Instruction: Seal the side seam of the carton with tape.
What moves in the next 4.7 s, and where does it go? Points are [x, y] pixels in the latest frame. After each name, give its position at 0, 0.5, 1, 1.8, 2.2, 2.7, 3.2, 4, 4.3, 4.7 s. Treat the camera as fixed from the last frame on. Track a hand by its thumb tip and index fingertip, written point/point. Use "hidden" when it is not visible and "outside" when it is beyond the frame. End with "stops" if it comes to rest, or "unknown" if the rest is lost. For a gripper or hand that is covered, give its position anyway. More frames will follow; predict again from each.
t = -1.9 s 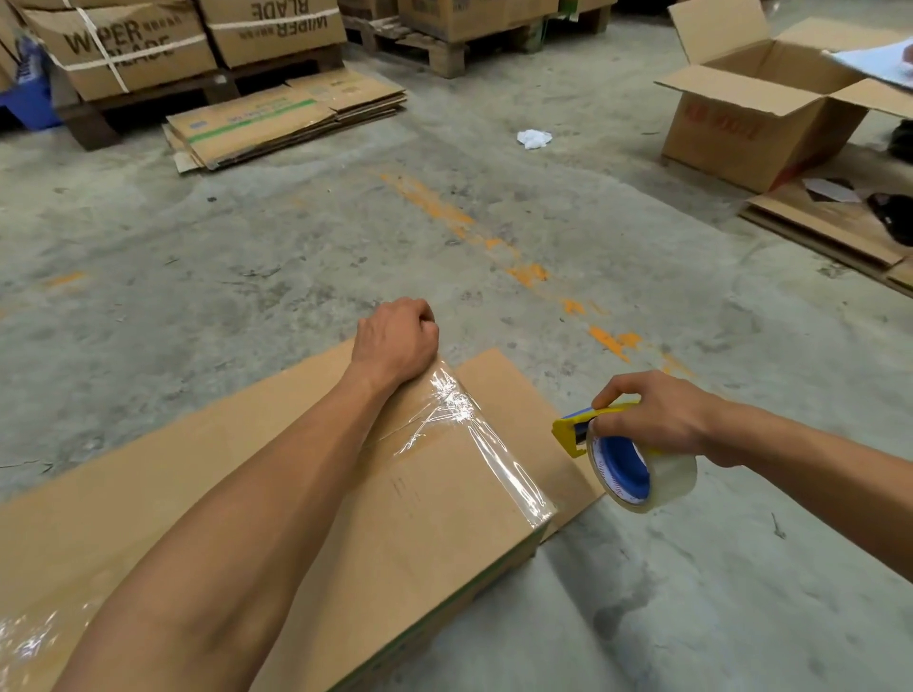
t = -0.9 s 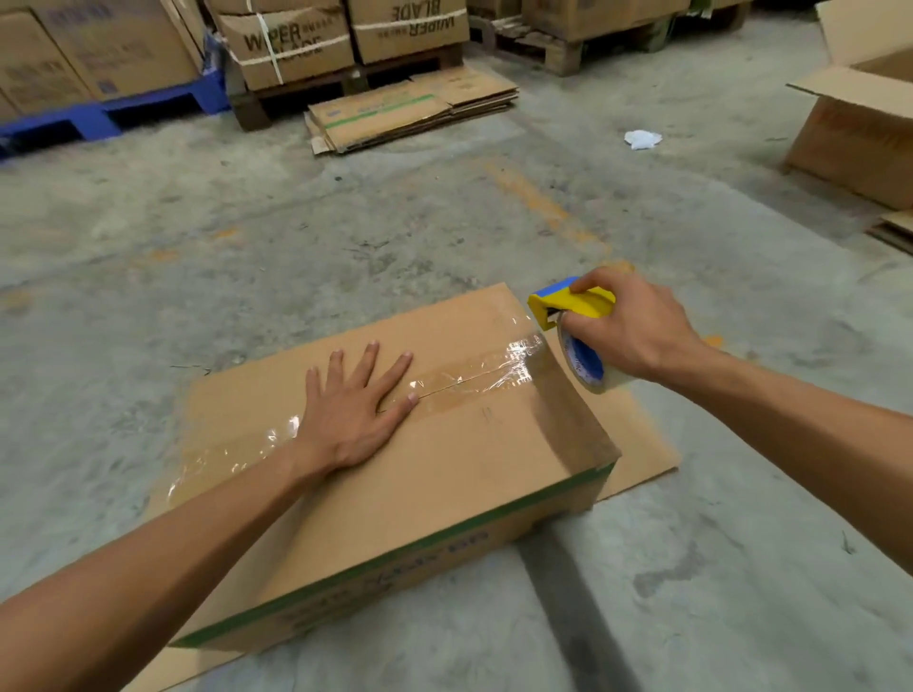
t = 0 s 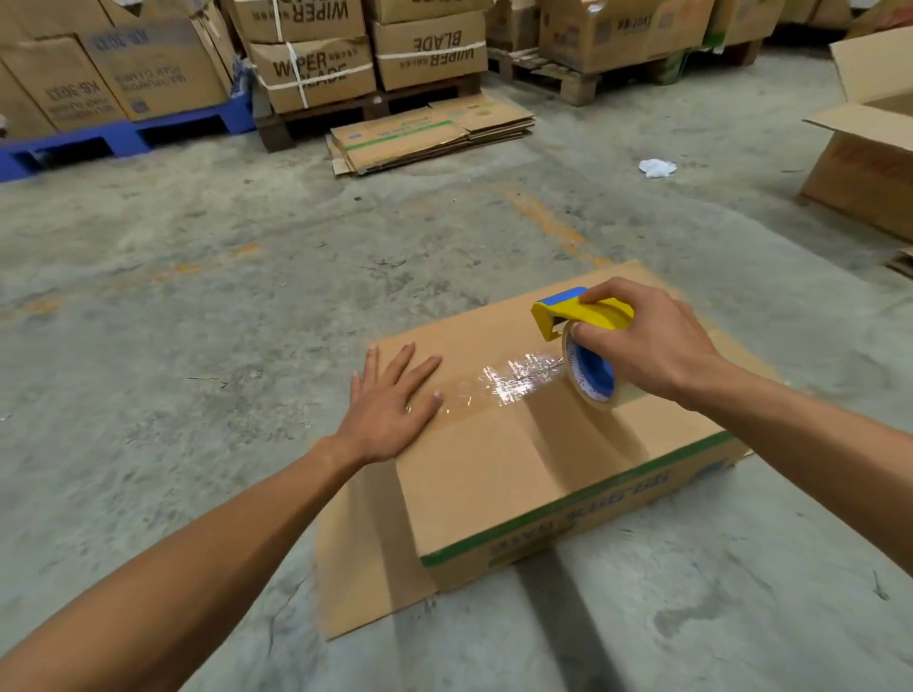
brown carton with green stripe: [556, 428] [677, 443] [686, 382] stops
yellow and blue tape dispenser with clear tape roll: [592, 342] [624, 353] [629, 375] [607, 435] [614, 482] [611, 481] [610, 482] [643, 506] [617, 458] [581, 421]
left hand: [443, 392]/[438, 354] [569, 396]/[572, 375] [558, 334]/[555, 348] [466, 321]/[462, 333] [487, 354]/[485, 367] [491, 367]/[487, 374] [472, 341]/[464, 328] [538, 455]/[539, 388] [528, 402]/[533, 346] [533, 411]/[547, 353]
right hand: [575, 322]/[579, 294] [610, 332]/[608, 304] [623, 371]/[615, 332] [595, 416]/[595, 387] [598, 480]/[596, 433] [594, 476]/[592, 432] [592, 472]/[587, 433] [619, 501]/[611, 460] [600, 455]/[600, 410] [568, 401]/[573, 375]

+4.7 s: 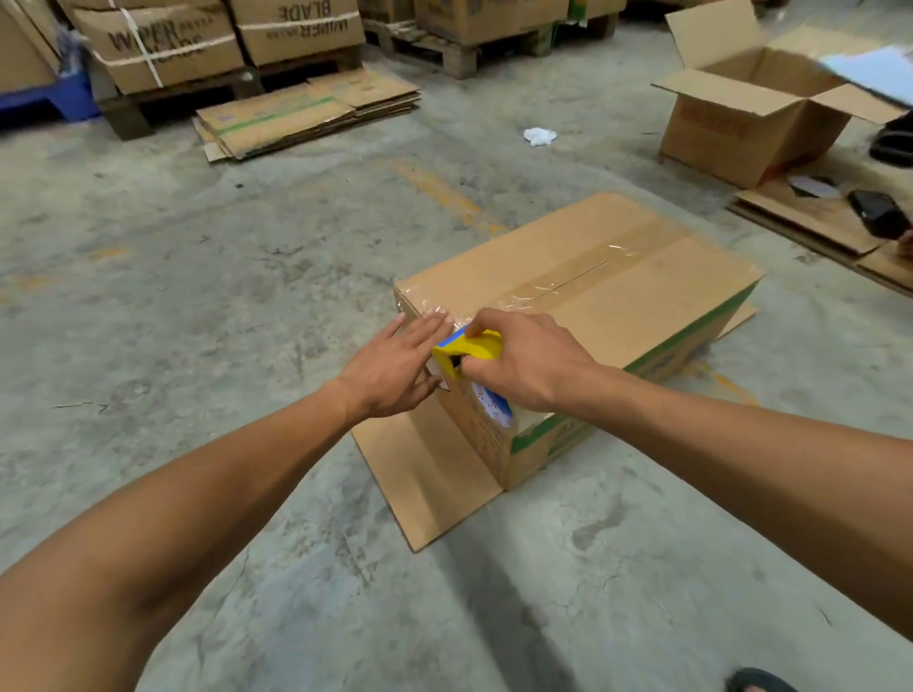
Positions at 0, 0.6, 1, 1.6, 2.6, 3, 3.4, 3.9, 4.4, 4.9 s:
yellow and blue tape dispenser with clear tape roll: [478, 371] [572, 465] [606, 500] [575, 499] [625, 564] [639, 483] [588, 355] [656, 543] [524, 574] [532, 538]
left hand: [441, 374]/[448, 315] [411, 371]/[445, 320] [405, 370]/[446, 320] [431, 371]/[453, 320] [540, 431]/[547, 383] [494, 399]/[510, 354] [488, 351]/[446, 320] [491, 346]/[442, 320] [488, 345]/[441, 321] [462, 305]/[425, 311]
right hand: [462, 353]/[467, 329] [555, 464]/[547, 423] [602, 527]/[578, 468] [567, 517]/[560, 472] [580, 540]/[577, 524] [595, 462]/[585, 455] [555, 331]/[544, 316] [600, 532]/[597, 537] [584, 597]/[527, 601] [642, 246]/[650, 232]

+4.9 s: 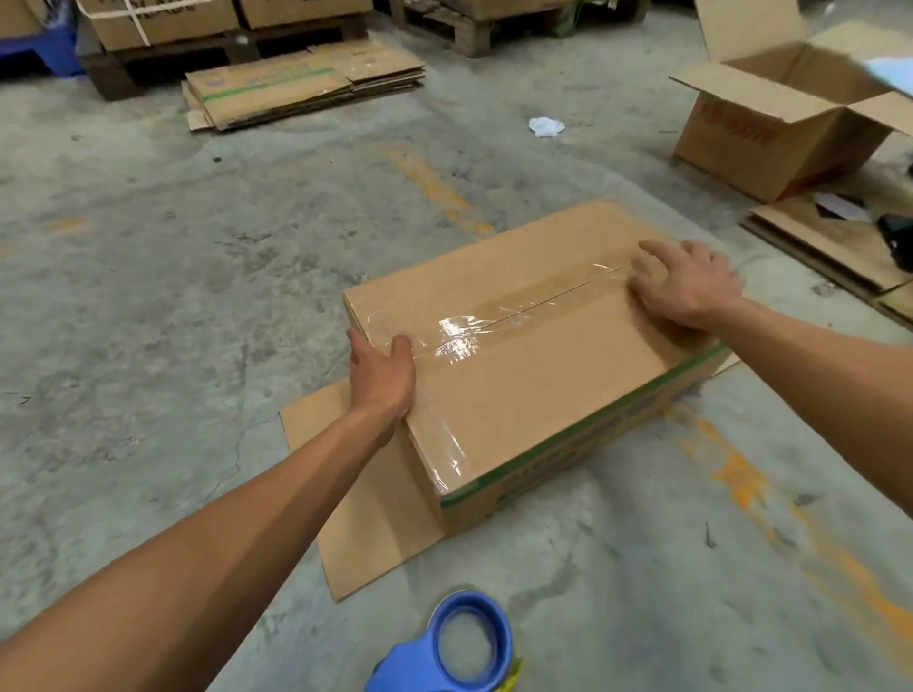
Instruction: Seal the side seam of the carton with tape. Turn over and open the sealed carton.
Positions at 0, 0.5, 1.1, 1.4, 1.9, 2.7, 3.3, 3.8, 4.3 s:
brown carton with green stripe: [542, 357] [454, 383] [325, 437] [324, 433] [256, 349] [276, 317] [257, 299] [268, 324] [276, 358]
left hand: [402, 331]/[370, 329] [275, 342]/[259, 351] [118, 352]/[93, 342] [118, 349]/[95, 353] outside [8, 244]/[21, 255] [8, 305]/outside [104, 419]/outside outside
right hand: [626, 274]/[640, 256] [544, 310]/[572, 285] [408, 303]/[452, 264] [409, 303]/[451, 266] [404, 228]/[451, 163] [439, 159]/[464, 140] [442, 218]/[475, 163] [447, 327]/[481, 249] [530, 195]/[543, 202]

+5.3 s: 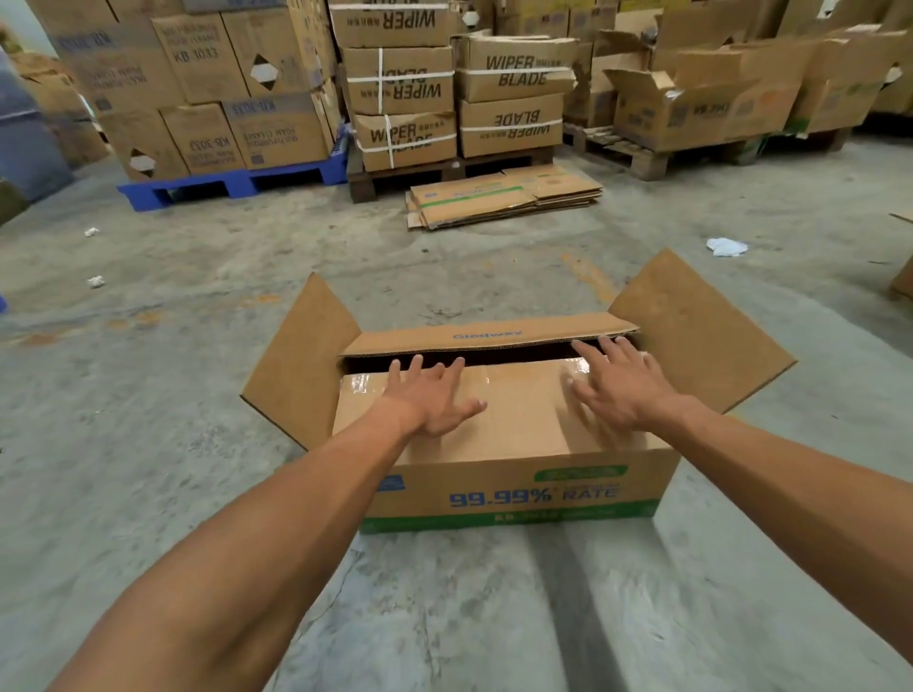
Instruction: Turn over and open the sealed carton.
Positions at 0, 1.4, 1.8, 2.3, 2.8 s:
brown carton with green stripe: [506, 421] [504, 439] [493, 431] [506, 461] [507, 478]
left hand: [483, 397]/[459, 353] [440, 442]/[407, 393] [391, 481]/[399, 460] [479, 651]/[499, 547] outside/[511, 548]
right hand: [573, 376]/[577, 339] [516, 358]/[517, 319] [507, 311]/[490, 306] [523, 315]/[517, 259] [527, 364]/[543, 329]

